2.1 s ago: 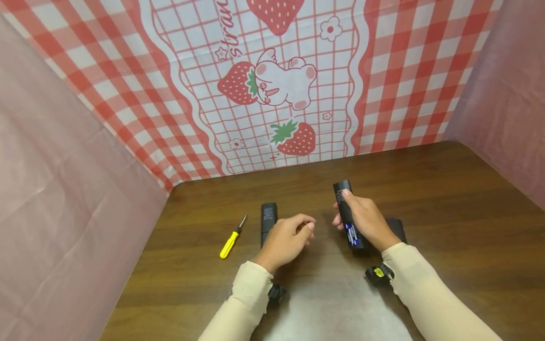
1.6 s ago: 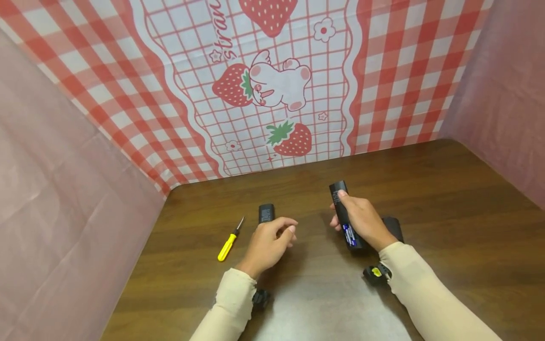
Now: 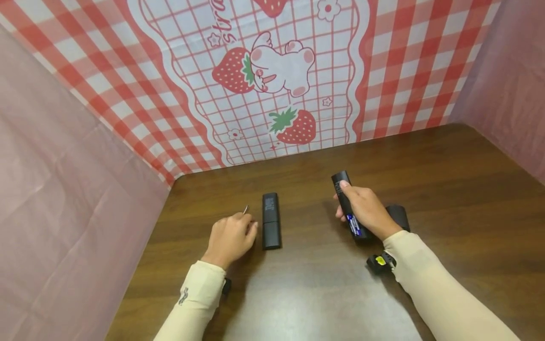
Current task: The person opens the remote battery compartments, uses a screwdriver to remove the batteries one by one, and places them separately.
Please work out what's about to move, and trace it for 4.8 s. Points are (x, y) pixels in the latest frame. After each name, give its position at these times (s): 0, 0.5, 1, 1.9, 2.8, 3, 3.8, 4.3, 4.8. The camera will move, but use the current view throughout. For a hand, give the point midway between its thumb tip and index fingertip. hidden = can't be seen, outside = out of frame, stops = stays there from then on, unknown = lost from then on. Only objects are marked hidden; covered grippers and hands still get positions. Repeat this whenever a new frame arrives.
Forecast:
yellow-handled screwdriver: (236, 227) (236, 227) (236, 227) (246, 221) (292, 233) (303, 235) (331, 241) stops
left hand: (259, 222) (244, 223) (241, 230) (248, 227) (298, 236) (308, 242) (335, 243) stops
right hand: (342, 189) (342, 190) (342, 190) (344, 188) (352, 182) stops

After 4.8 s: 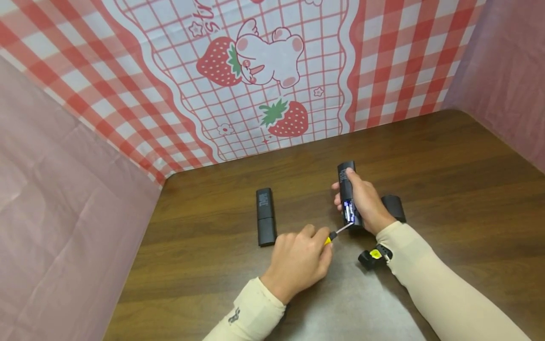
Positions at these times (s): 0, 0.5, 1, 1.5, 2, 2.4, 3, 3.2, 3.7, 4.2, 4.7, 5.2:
yellow-handled screwdriver: (328, 239) (328, 240) (327, 241) (326, 240) (326, 241) (326, 239) (327, 240) (327, 240) (327, 239) (326, 240) (313, 232) (313, 228)
left hand: (331, 242) (339, 236) (334, 241) (334, 244) (335, 242) (335, 240) (336, 240) (336, 240) (336, 240) (335, 241) (322, 235) (320, 229)

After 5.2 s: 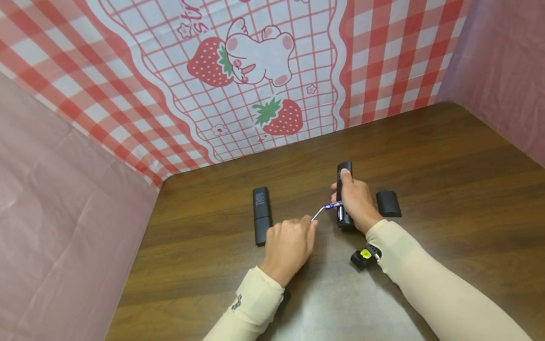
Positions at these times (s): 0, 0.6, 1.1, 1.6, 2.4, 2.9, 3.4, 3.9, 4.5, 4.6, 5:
blue and white battery: (333, 205) (322, 222) hidden hidden hidden hidden hidden hidden hidden hidden hidden
left hand: (315, 227) (317, 224) (319, 225) (319, 226) (319, 220) (321, 219) (322, 217) (324, 217) (325, 217) (325, 217) (322, 219)
right hand: (342, 178) (344, 178) (344, 178) (343, 178) (342, 178) (341, 178) (339, 176) (337, 175) (334, 174) stops

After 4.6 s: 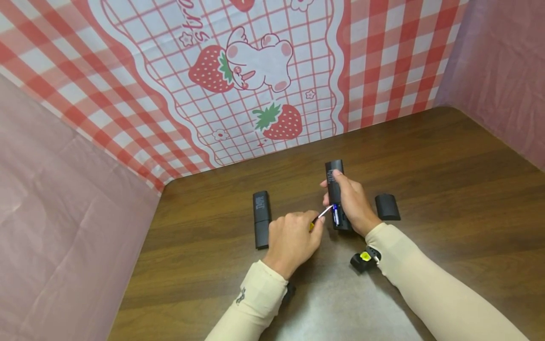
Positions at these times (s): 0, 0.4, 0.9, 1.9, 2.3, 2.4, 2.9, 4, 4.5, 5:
black remote with open battery compartment: (338, 195) (335, 196) (333, 198) stops
right hand: (332, 177) (330, 178) (326, 182) stops

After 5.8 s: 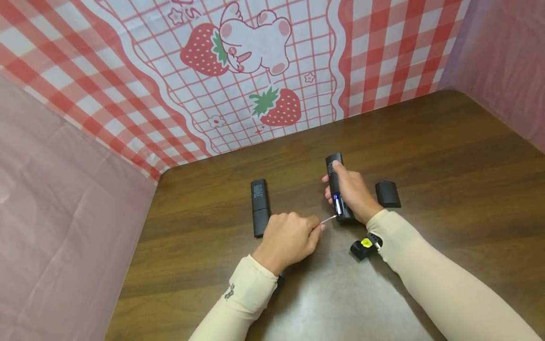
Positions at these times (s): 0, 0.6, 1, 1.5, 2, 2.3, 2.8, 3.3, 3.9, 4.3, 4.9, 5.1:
right hand: (333, 171) (334, 171) (337, 169) (336, 170) (337, 169) (338, 169) (339, 168) (339, 168) stops

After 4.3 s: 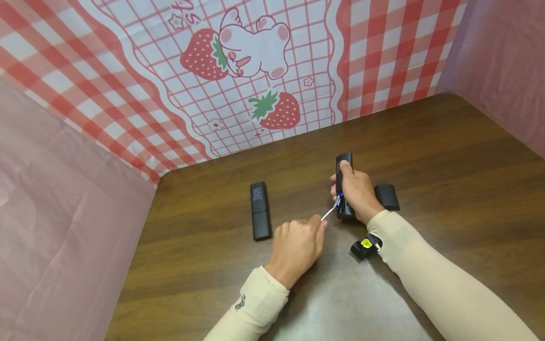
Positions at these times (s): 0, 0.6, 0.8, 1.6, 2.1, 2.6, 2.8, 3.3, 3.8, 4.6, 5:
yellow-handled screwdriver: (317, 224) (313, 220) (311, 220) (307, 218) (305, 218) (302, 218) (299, 216) (283, 213) (268, 215) (266, 224) (262, 226)
blue and white battery: (338, 200) (336, 198) (336, 198) hidden hidden hidden hidden (298, 216) stops
left hand: (324, 227) (320, 222) (319, 222) (316, 219) (314, 218) (312, 215) (309, 214) (293, 210) (278, 210) (276, 218) (272, 219)

